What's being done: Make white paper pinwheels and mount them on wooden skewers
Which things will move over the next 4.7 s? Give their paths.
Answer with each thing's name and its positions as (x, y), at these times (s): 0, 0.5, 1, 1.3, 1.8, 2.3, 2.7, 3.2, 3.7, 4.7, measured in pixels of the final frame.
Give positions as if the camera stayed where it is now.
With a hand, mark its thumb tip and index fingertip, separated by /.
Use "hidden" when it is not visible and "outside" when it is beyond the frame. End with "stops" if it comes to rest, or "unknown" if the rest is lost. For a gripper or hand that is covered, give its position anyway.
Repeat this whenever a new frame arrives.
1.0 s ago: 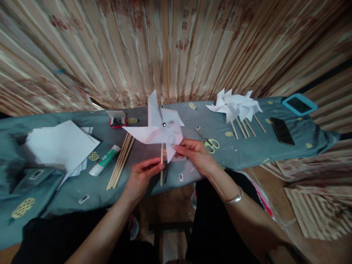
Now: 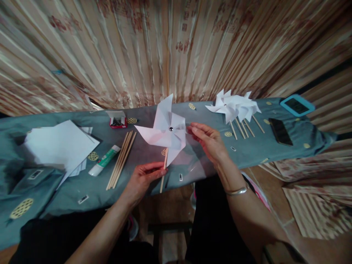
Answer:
white paper pinwheel on a wooden skewer: (170, 132) (169, 132) (167, 130) (165, 129) (162, 128) (162, 128) (163, 129) (160, 127) (169, 131) (160, 126)
left hand: (168, 171)/(165, 165) (167, 170)/(163, 163) (166, 168)/(162, 162) (165, 166)/(161, 160) (165, 165)/(161, 159) (165, 165)/(162, 158) (166, 166)/(164, 159) (163, 165)/(161, 158) (167, 171)/(164, 164) (162, 165)/(159, 158)
right hand: (192, 128)/(192, 124) (191, 131)/(192, 127) (189, 133)/(191, 133) (186, 135)/(188, 140) (178, 143)/(182, 147) (172, 150)/(175, 154) (164, 156)/(166, 157) (188, 136)/(185, 143) (194, 130)/(194, 125) (179, 140)/(181, 138)

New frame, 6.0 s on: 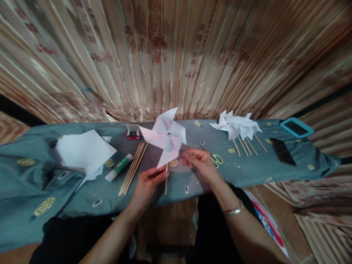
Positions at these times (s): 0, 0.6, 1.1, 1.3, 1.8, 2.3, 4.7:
white paper pinwheel on a wooden skewer: (169, 138) (175, 142) (174, 141) (173, 141) (172, 141) (173, 141) hidden
left hand: (172, 174)/(169, 166) (175, 178)/(171, 171) (174, 176)/(169, 170) (173, 175)/(169, 169) (173, 174)/(169, 168) (175, 175)/(171, 169) (179, 181)/(175, 171)
right hand: (182, 153)/(182, 158) (195, 144)/(195, 139) (193, 147)/(194, 144) (190, 149)/(191, 146) (182, 154)/(184, 157) (175, 160)/(175, 161) unknown

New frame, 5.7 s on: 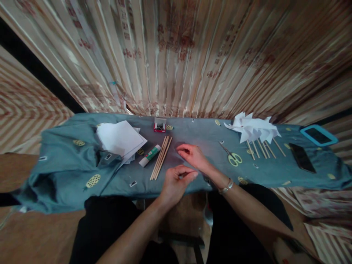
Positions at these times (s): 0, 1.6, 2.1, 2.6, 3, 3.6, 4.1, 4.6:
left hand: (197, 173)/(198, 177) (199, 173)/(199, 187) (199, 172)/(197, 185) (197, 175)/(201, 179) (205, 177)/(208, 181) (206, 179)/(209, 183) stops
right hand: (180, 152)/(175, 151) (127, 129)/(135, 130) unknown

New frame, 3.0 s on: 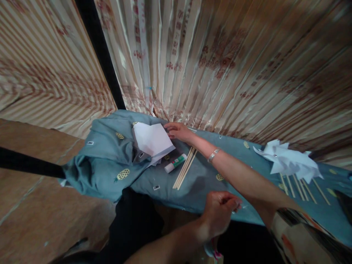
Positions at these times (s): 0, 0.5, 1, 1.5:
right hand: (170, 134)/(163, 130) (169, 148)/(167, 149) (168, 145)/(170, 147) (166, 147)/(168, 147)

